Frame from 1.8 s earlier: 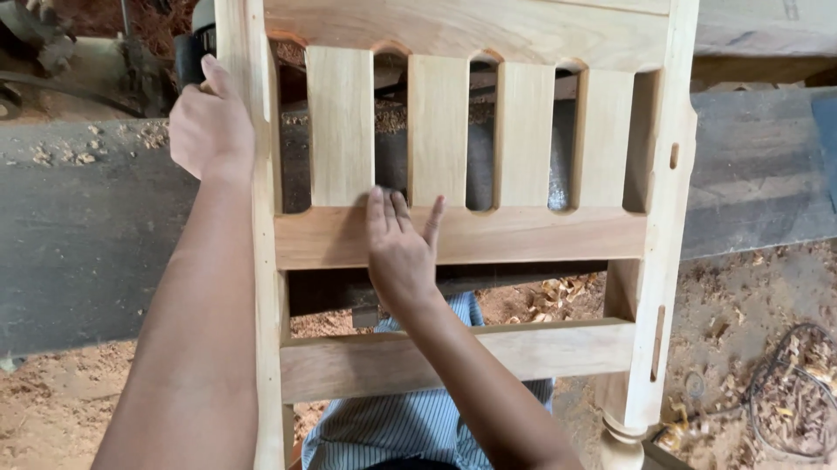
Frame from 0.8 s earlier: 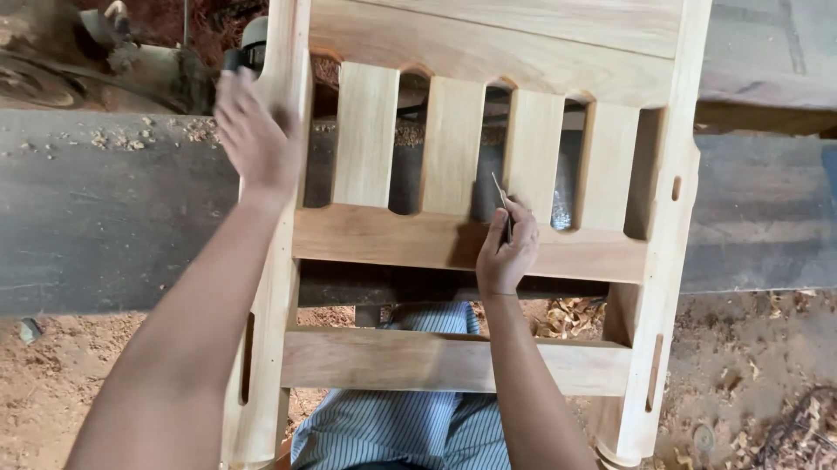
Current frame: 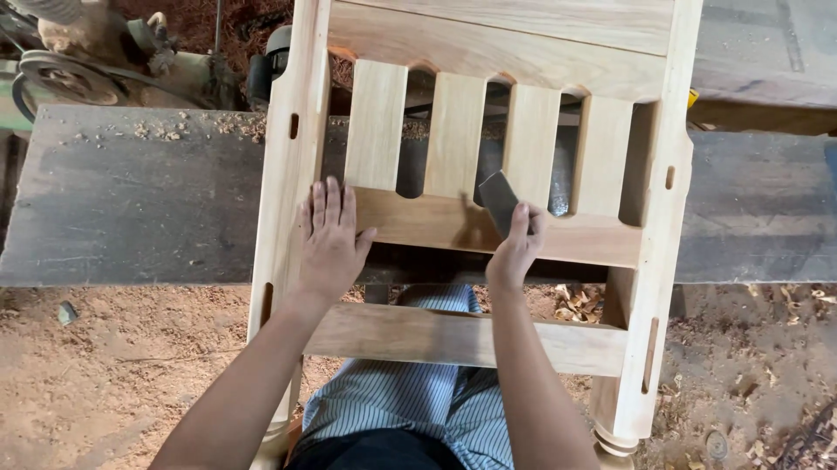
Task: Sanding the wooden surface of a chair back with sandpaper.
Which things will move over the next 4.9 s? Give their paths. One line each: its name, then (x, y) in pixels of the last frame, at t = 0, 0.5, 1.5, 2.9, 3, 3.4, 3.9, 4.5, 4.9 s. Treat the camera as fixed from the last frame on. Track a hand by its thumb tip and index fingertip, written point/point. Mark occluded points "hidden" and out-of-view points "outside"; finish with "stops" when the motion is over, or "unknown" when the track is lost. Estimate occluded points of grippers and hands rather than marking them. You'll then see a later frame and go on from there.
folded dark grey sandpaper with tan backing: (501, 205) (402, 262) (423, 293) (426, 305) (426, 305) (422, 302) (425, 337) (485, 243) (410, 176)
left hand: (379, 230)/(350, 183) (407, 273)/(397, 240) (423, 295)/(410, 274) (440, 325)/(440, 302) (437, 323)/(437, 303) (433, 311)/(424, 294) (430, 356)/(434, 336) (446, 235)/(429, 180) (369, 228)/(364, 178)
right hand: (523, 207)/(513, 207) (414, 294)/(413, 274) (440, 298)/(439, 291) (444, 328)/(443, 306) (438, 332)/(440, 308) (452, 324)/(433, 318) (461, 329)/(443, 342) (485, 262)/(464, 273) (407, 196)/(417, 186)

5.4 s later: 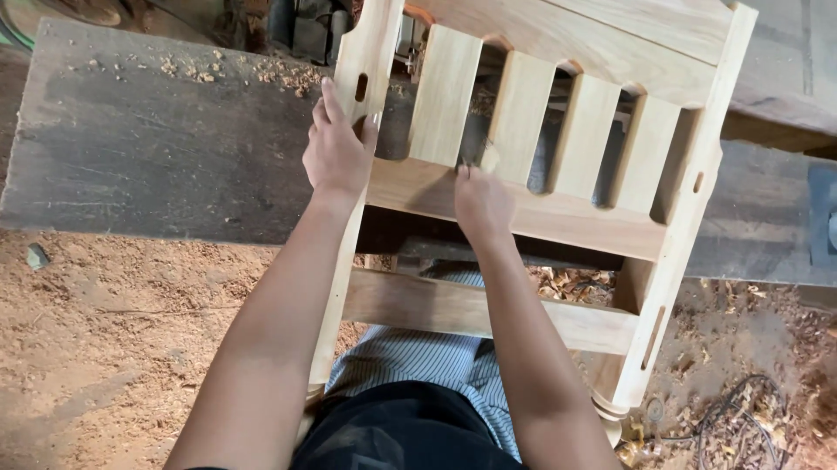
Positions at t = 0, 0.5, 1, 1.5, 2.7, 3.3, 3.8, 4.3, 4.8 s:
right hand: (463, 167)/(467, 186) (454, 174)/(457, 187) (457, 158)/(456, 173) (452, 177)/(457, 174) (462, 177)/(461, 191) (470, 177)/(477, 186) (477, 189)/(480, 184) (478, 173)/(486, 187) (466, 176)/(468, 197)

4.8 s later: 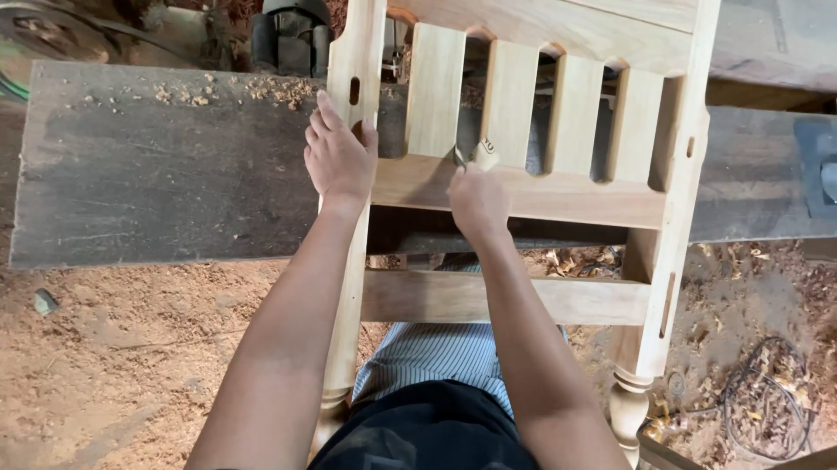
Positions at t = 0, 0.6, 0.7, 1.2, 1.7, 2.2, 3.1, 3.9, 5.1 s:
folded dark grey sandpaper with tan backing: (476, 158) (471, 158) (465, 147) (475, 156) (477, 150) (484, 159) (702, 289) (609, 238) (402, 132)
left hand: (365, 124)/(314, 95) (364, 126)/(314, 96) (366, 128)/(316, 98) (367, 128)/(316, 97) (367, 129)/(319, 97) (365, 129)/(319, 97) (508, 202)/(479, 157) (501, 231)/(491, 180) (397, 204)/(342, 146)
right hand: (460, 166)/(464, 186) (466, 163)/(457, 180) (464, 156)/(456, 171) (462, 167)/(464, 172) (470, 165)/(475, 182) (487, 180)/(487, 179) (706, 300)/(689, 292) (610, 249)/(597, 247) (391, 135)/(404, 158)

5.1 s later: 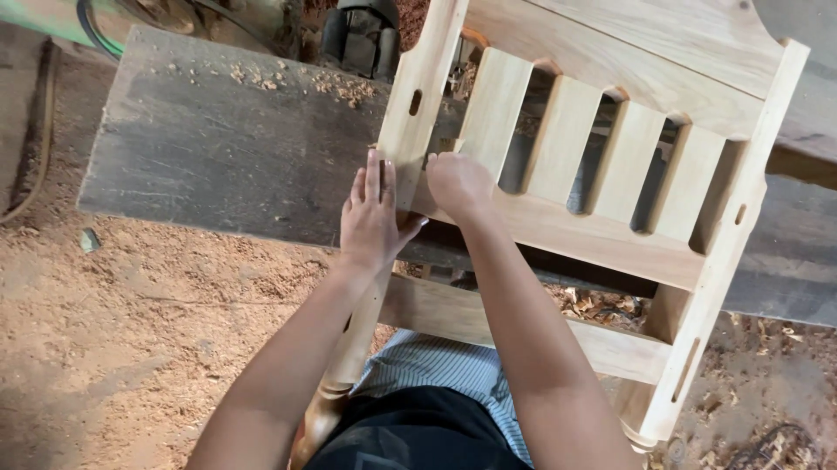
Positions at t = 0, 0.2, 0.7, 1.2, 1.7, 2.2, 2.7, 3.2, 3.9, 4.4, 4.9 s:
left hand: (426, 222)/(384, 156) (423, 219)/(383, 156) (422, 215)/(384, 156) (427, 218)/(384, 155) (426, 217)/(382, 156) (415, 210)/(379, 154) (401, 198)/(373, 155) stops
right hand: (434, 154)/(442, 177) (436, 161)/(440, 183) (431, 152)/(433, 171) (431, 153)/(431, 171) (428, 159)/(427, 175) (424, 162)/(428, 178) (429, 160)/(430, 176) (438, 157)/(441, 176) (434, 158)/(441, 174) (444, 179)/(454, 191) (440, 175)/(444, 172)

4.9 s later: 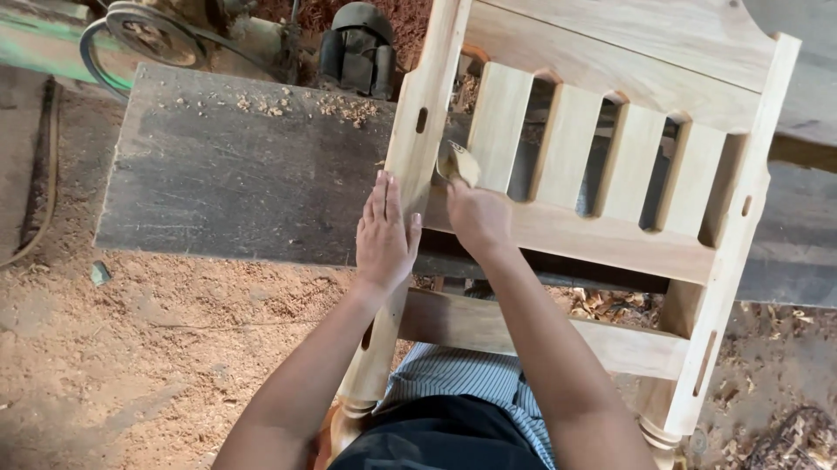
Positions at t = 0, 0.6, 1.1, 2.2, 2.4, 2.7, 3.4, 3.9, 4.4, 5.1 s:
folded dark grey sandpaper with tan backing: (456, 164) (454, 171) (560, 210) (636, 275) (624, 271) (637, 287) (641, 297) (481, 253) (485, 183) (467, 156)
left hand: (417, 215)/(389, 178) (420, 213)/(390, 174) (460, 216)/(419, 170) (484, 223)/(477, 196) (506, 220)/(477, 169) (570, 293)/(581, 250) (395, 217)/(352, 194) (482, 253)/(473, 233) (475, 179)/(496, 154) (471, 184)/(473, 149)
right hand: (451, 190)/(455, 187) (435, 190)/(438, 186) (563, 222)/(544, 225) (648, 290)/(629, 300) (637, 286)/(617, 291) (648, 300)/(627, 300) (657, 316)/(635, 309) (476, 302)/(481, 266) (609, 225)/(628, 210) (661, 212)/(686, 207)

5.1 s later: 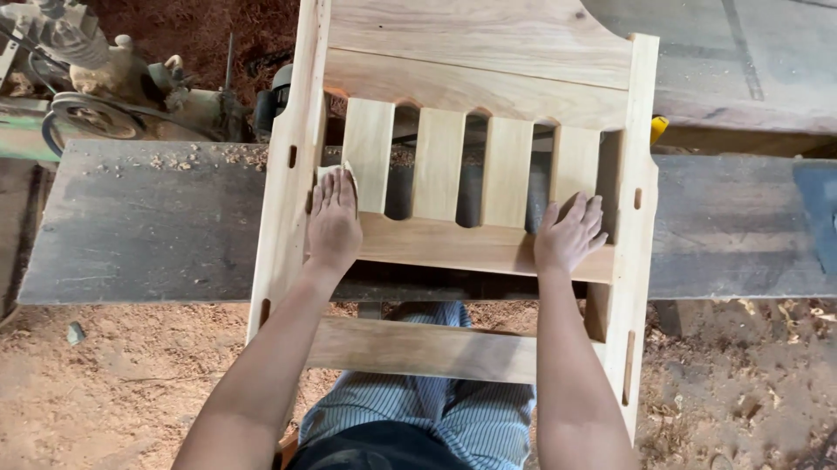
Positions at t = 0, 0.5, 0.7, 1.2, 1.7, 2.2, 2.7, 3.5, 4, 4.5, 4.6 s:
folded dark grey sandpaper with tan backing: (335, 178) (344, 129) (344, 165) (343, 135) (347, 130) (345, 117) (351, 120) (333, 101) (337, 134) (356, 157) (333, 146)
left hand: (346, 202)/(340, 171) (354, 136)/(336, 109) (344, 185)/(338, 151) (353, 155)/(338, 128) (349, 147)/(344, 121) (345, 132)/(342, 118) (351, 134)/(345, 108) (337, 105)/(337, 91) (343, 136)/(336, 138) (356, 163)/(334, 157) (342, 155)/(327, 162)

